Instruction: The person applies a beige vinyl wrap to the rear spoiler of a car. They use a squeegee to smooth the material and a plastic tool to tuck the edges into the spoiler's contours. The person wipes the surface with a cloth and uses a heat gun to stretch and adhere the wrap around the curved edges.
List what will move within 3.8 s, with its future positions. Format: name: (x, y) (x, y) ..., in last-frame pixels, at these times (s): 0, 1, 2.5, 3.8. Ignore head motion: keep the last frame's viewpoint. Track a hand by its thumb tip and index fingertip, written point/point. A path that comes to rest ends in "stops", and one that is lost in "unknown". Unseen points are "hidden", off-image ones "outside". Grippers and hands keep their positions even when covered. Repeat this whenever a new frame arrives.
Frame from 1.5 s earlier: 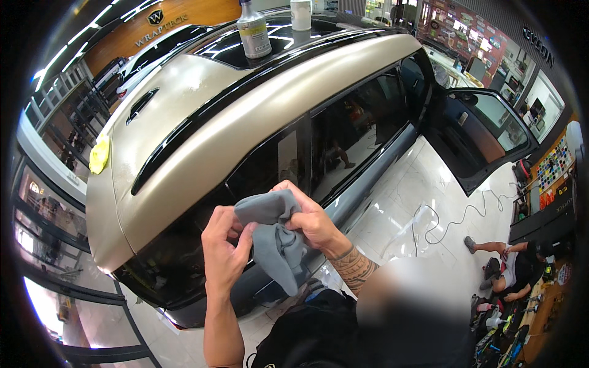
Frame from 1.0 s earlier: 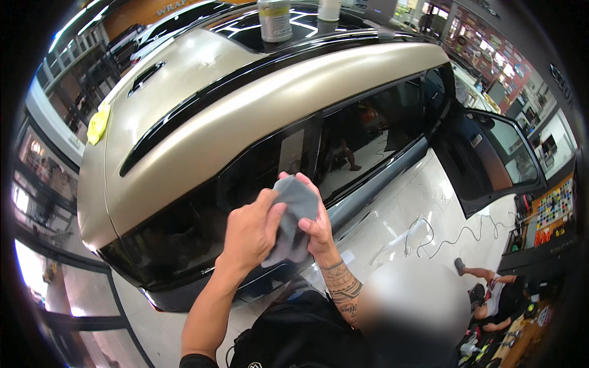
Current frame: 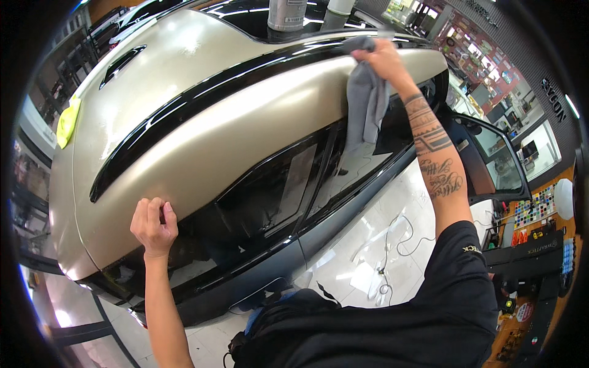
grey microfiber cloth: (365, 92) (342, 84) (332, 89) (239, 140)
right hand: (354, 54)/(353, 47) (327, 50)/(328, 43) (321, 48)/(326, 41) (250, 88)/(261, 77)

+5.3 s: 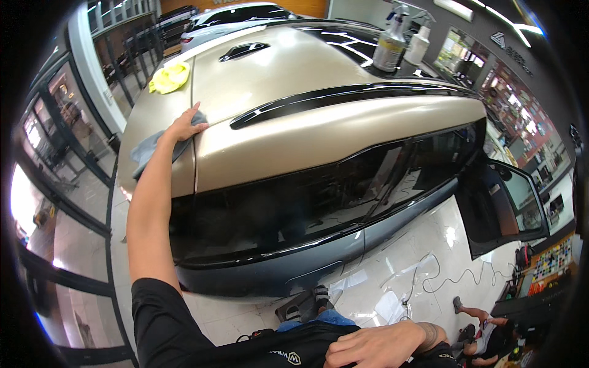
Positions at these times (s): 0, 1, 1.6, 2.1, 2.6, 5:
grey microfiber cloth: (158, 144) (195, 124) stops
slim utility knife: hidden (505, 318) (437, 304) (413, 365) (402, 312) hidden
dark grey plastic step stool: (298, 307) (298, 307) (298, 307) (298, 307) (298, 307) (353, 290)
left hand: (205, 118)/(203, 99) (276, 105)/(279, 97) (337, 183)/(348, 169) (338, 193)/(350, 181) unknown
right hand: outside (522, 310)/(520, 312) (430, 314)/(431, 307) (408, 367)/(406, 366) (399, 316)/(395, 316) (385, 272)/(383, 271)

